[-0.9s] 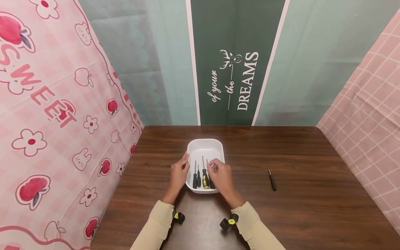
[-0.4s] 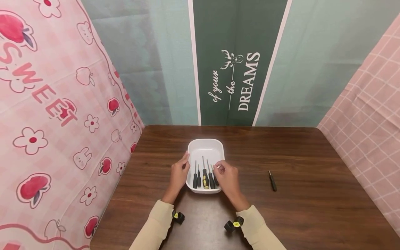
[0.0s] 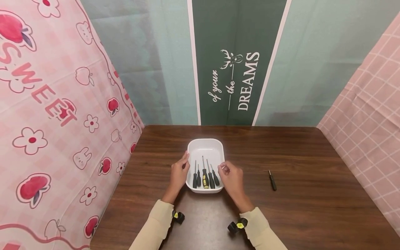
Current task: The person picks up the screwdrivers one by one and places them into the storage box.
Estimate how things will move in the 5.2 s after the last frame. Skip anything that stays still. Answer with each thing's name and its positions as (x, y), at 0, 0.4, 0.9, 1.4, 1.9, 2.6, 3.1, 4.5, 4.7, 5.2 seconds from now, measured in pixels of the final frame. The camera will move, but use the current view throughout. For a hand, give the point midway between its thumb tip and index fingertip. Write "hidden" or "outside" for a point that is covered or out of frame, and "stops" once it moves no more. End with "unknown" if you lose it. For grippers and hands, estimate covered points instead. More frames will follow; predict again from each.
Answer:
right hand: (224, 169) (226, 171) (233, 172) (238, 172) (247, 172) (256, 173) (262, 174) (278, 177) stops

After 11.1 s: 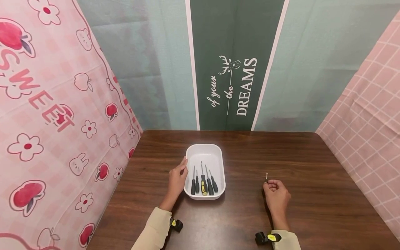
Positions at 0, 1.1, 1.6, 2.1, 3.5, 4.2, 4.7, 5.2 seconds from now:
small black screwdriver: (267, 183) (265, 179) (264, 178) (264, 177) (254, 174) (248, 173) (244, 173) (240, 173)
right hand: (273, 185) (271, 182) (271, 181) (269, 180) (260, 177) (253, 176) (250, 177) (246, 176)

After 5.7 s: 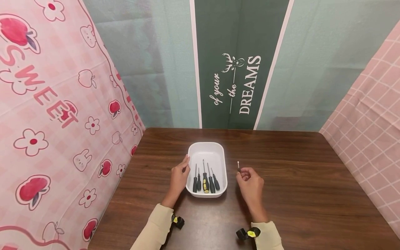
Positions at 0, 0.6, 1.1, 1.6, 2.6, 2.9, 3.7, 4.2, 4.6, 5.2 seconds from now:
small black screwdriver: (239, 171) (235, 170) (232, 169) (228, 170) (224, 171) (222, 172) (219, 173) (216, 173) (212, 175) (210, 177)
right hand: (244, 174) (240, 173) (237, 173) (233, 173) (228, 175) (227, 175) (223, 176) (219, 176) (216, 178) (214, 179)

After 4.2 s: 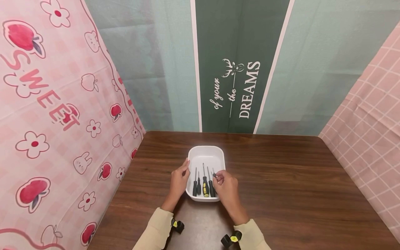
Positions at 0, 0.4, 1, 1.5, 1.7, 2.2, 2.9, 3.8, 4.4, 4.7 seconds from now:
small black screwdriver: (216, 176) (212, 178) (210, 180) (210, 181) (210, 182) (211, 183) (211, 183) (212, 182) (211, 182) hidden
right hand: (219, 179) (216, 182) (214, 183) (213, 185) (213, 185) (213, 185) (213, 186) stops

